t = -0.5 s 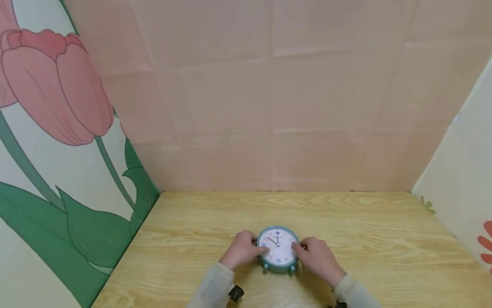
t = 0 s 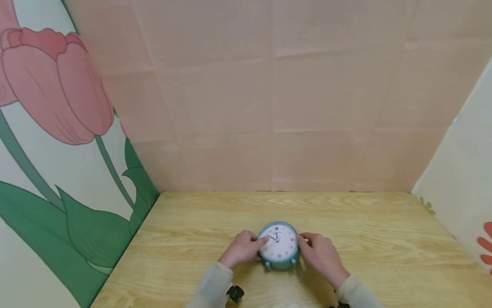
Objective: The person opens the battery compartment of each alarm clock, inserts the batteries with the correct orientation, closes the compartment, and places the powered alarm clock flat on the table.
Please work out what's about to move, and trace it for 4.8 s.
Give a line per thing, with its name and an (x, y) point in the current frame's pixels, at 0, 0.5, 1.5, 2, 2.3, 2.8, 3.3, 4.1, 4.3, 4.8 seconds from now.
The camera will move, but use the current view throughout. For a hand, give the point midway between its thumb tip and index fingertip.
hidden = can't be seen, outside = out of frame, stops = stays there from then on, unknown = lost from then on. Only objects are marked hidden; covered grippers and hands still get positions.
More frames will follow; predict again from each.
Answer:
teal alarm clock: (278, 245) (278, 241) (279, 240) (280, 239) (280, 239) (279, 240) (277, 240) (267, 238) (269, 239) (274, 241)
left hand: (276, 245) (276, 245) (278, 234) (280, 232) (282, 231) (280, 222) (280, 221) (264, 219) (263, 220) (267, 227)
right hand: (307, 236) (304, 231) (297, 227) (295, 227) (293, 228) (288, 232) (288, 237) (294, 245) (294, 245) (300, 244)

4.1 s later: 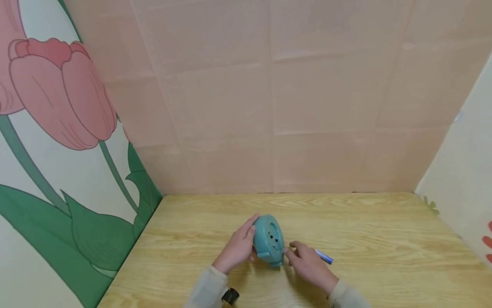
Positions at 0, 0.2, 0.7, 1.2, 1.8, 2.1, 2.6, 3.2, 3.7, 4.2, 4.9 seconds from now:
teal alarm clock: (269, 240) (271, 240) (275, 242) (276, 247) (279, 251) stops
left hand: (266, 220) (265, 222) (269, 229) (269, 235) (273, 240) stops
right hand: (296, 247) (296, 246) (302, 245) (304, 247) (307, 248) (308, 250) (308, 252) (306, 252) (298, 248) (291, 252) (288, 255)

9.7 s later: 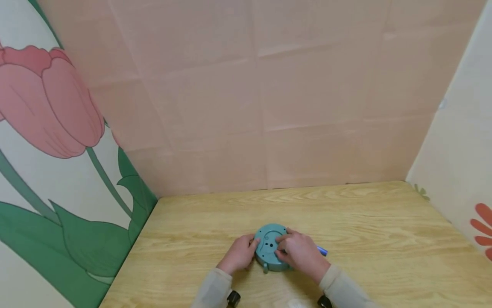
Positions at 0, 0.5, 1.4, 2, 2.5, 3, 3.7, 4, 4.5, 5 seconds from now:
teal battery cover: (272, 252) (273, 250) (273, 249) (273, 248) (275, 246) (295, 236) (316, 236) (318, 236) (319, 237) (323, 236)
right hand: (285, 251) (285, 249) (285, 251) (284, 249) (286, 249) (304, 235) (328, 235) (330, 238) (332, 239) (334, 238)

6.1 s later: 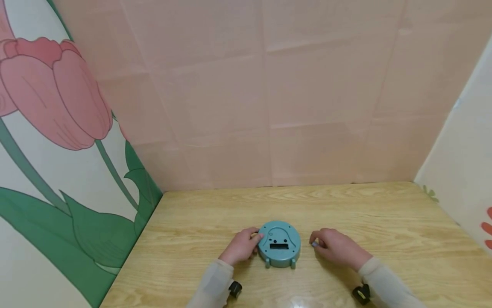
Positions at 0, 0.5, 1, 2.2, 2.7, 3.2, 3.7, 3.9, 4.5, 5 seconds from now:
blue battery: (316, 245) (311, 240) (300, 232) (279, 242) (279, 245) (281, 245) (282, 246) (283, 246) (282, 246) hidden
right hand: (321, 247) (316, 239) (304, 231) (284, 244) (280, 247) (281, 247) (292, 232) (294, 234) stops

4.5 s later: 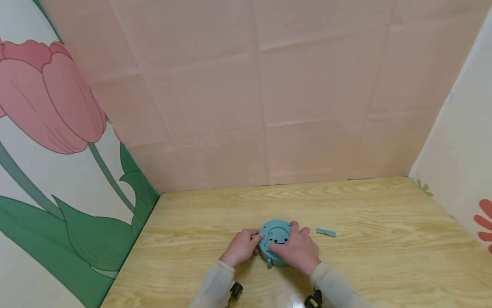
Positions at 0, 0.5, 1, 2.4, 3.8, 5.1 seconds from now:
right hand: (291, 234) (292, 236) (290, 236) (292, 234) (311, 233) (335, 236)

